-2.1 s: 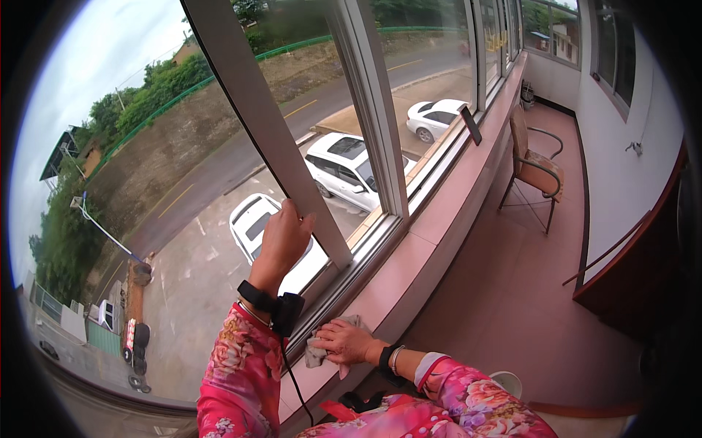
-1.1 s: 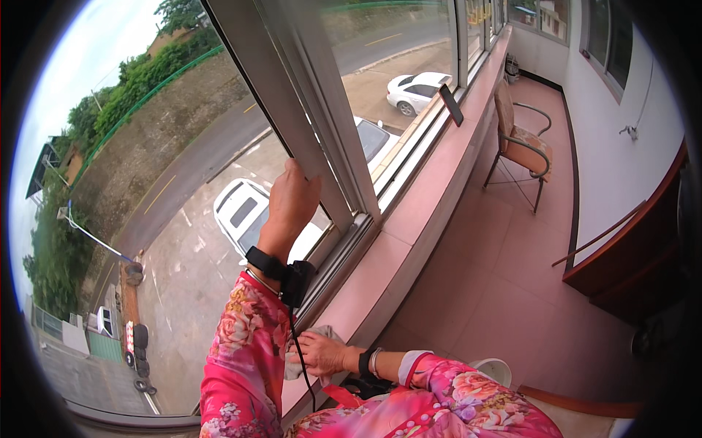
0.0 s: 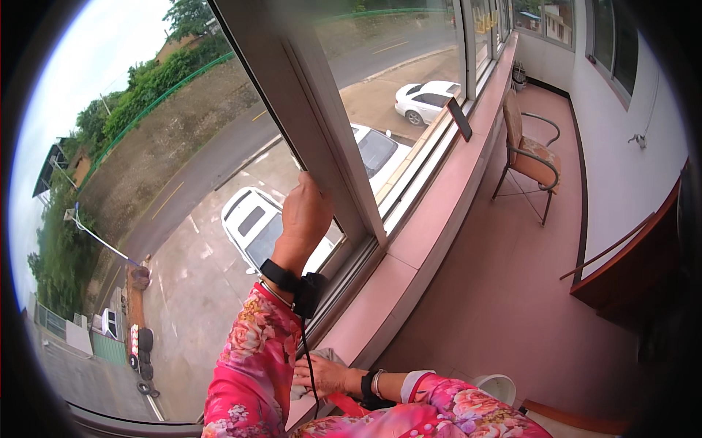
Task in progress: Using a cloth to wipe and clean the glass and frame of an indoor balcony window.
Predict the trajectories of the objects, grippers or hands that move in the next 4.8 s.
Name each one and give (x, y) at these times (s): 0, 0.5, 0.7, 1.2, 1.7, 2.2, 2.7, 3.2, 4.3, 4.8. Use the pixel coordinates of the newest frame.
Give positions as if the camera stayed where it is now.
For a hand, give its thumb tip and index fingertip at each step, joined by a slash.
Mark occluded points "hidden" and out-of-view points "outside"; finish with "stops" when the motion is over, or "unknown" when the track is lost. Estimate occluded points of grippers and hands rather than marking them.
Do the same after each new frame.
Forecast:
grey-pink cleaning cloth: (316, 366) (311, 373) (335, 356) (412, 269) (299, 51) (333, 196) (254, 38) outside (351, 251) (334, 212)
metal-framed sliding glass window pane: (162, 192) (157, 178) stops
left hand: (323, 183)/(310, 183) (300, 294)/(286, 269) (266, 352)/(256, 338) (268, 411)/(262, 401) (279, 421)/(275, 413) (280, 420)/(271, 416) (284, 414)/(278, 410) (282, 416)/(272, 410) (268, 424)/(262, 418) (270, 423)/(263, 417)
right hand: (310, 389)/(292, 379) (317, 381)/(301, 378) (345, 358)/(328, 358) (418, 245)/(412, 242) (291, 16)/outside (335, 197)/(335, 168) (257, 27)/outside unknown

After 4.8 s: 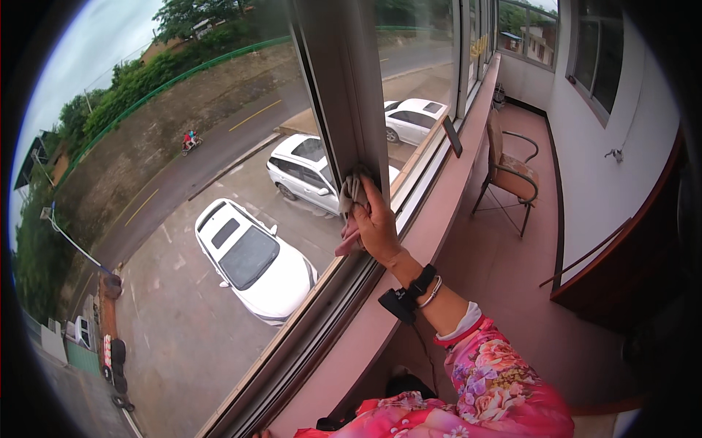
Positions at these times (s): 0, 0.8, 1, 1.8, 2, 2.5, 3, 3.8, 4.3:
grey-pink cleaning cloth: (351, 210) (353, 231) (363, 257) (355, 246) (348, 253) (325, 79) outside hidden hidden
left hand: (272, 436)/(264, 430) outside/(259, 433) outside/(259, 437) outside/(256, 431) outside/(254, 435) (278, 428)/(266, 421) (303, 429)/(286, 427) (308, 414)/(291, 410) (295, 430)/(287, 425)
right hand: (357, 203)/(363, 172) (357, 226)/(360, 198) (370, 250)/(374, 227) (357, 255)/(362, 228) (352, 254)/(353, 229) (332, 80)/(325, 44) outside unknown

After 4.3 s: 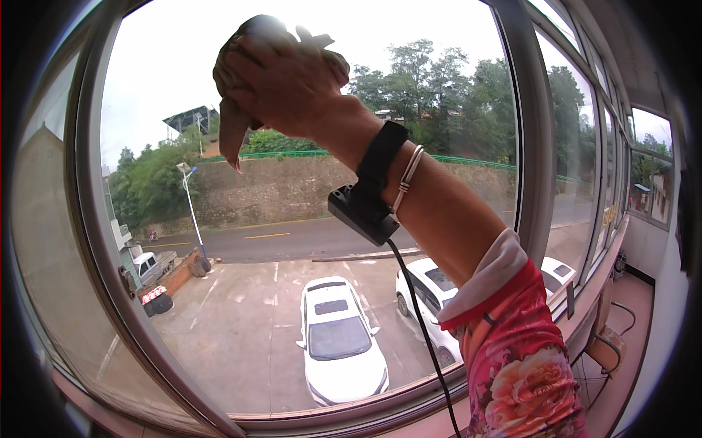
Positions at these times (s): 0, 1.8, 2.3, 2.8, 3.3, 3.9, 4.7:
grey-pink cleaning cloth: (263, 68) (239, 369) (338, 397) (489, 306) (367, 338) (254, 405) (487, 298)
right hand: (244, 100)/(226, 85) (232, 395)/(214, 386) (335, 415)/(314, 414) (480, 316)/(478, 301) (357, 362)/(340, 350) (248, 421)/(232, 411) (489, 288)/(503, 263)

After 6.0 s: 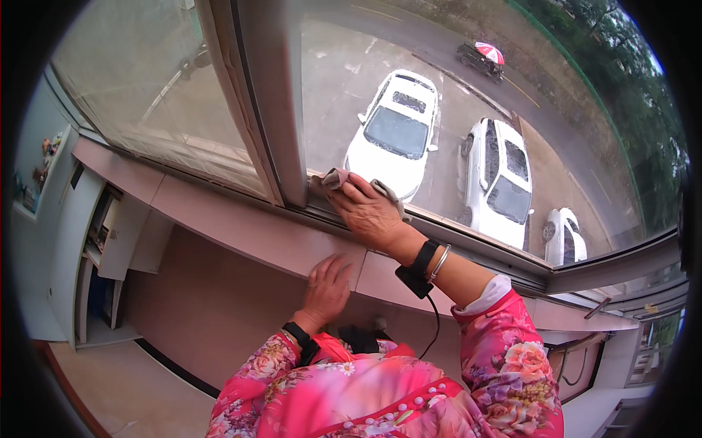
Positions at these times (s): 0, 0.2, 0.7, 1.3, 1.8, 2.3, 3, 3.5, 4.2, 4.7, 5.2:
grey-pink cleaning cloth: (356, 185) (357, 183) (365, 189) (378, 195) (371, 196) (336, 186) (504, 256) (533, 278) (511, 268) (520, 267) (517, 263)
left hand: (344, 285)/(350, 266) (349, 284)/(354, 265) (348, 283)/(353, 264) (349, 284)/(354, 265) (348, 283)/(353, 263) (343, 282)/(350, 262) (314, 275)/(326, 256) unknown
right hand: (345, 211)/(331, 190) (342, 207)/(332, 185) (341, 206)/(331, 186) (357, 214)/(347, 195) (357, 216)/(347, 198) (330, 204)/(320, 184) (496, 268)/(488, 253) (535, 283)/(537, 269) (515, 273)/(527, 259) (522, 267)/(539, 262) (518, 260)/(534, 260)

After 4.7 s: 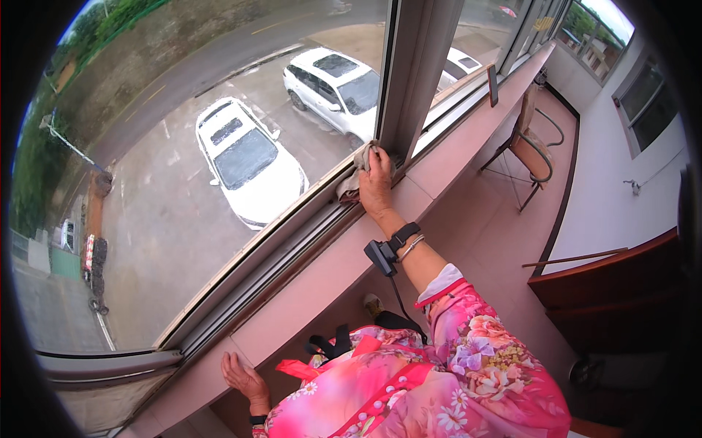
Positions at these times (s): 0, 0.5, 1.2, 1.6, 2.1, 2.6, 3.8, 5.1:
grey-pink cleaning cloth: (356, 173) (350, 174) (337, 182) (360, 173) (336, 198) (321, 205) (235, 336) (235, 335)
left hand: (244, 367)/(232, 352) (243, 367)/(231, 353) (243, 369)/(231, 354) (246, 368)/(233, 354) (242, 368)/(229, 354) (247, 370)/(234, 355) (230, 363)/(217, 353) (223, 341)/(220, 334)
right hand: (358, 170)/(367, 146) (346, 172)/(362, 149) (344, 165)/(367, 153) (374, 145)/(380, 138) (352, 172)/(357, 158) (331, 180)/(357, 168) (217, 308)/(206, 312) (218, 316)/(210, 319)

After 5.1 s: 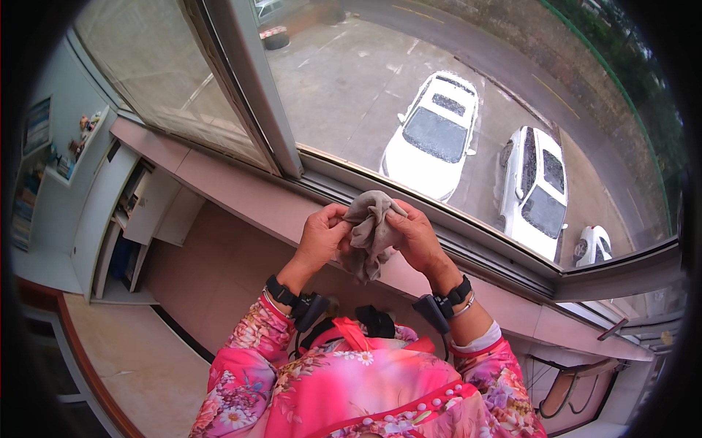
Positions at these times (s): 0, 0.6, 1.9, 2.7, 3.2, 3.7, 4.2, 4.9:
grey-pink cleaning cloth: (369, 230) (354, 210) (346, 198) (349, 194) (314, 205) (329, 203) (330, 199) (332, 191)
left hand: (349, 218)/(354, 211) (338, 188)/(320, 166) (313, 145)/(291, 147) (289, 143)/(283, 146) (270, 134)/(274, 137) (279, 138)/(270, 138) unknown
right hand: (388, 208)/(374, 199) (373, 188)/(362, 181) (366, 194)/(354, 189) (380, 203)/(373, 194) (511, 262)/(512, 261) (542, 270)/(543, 276) stops

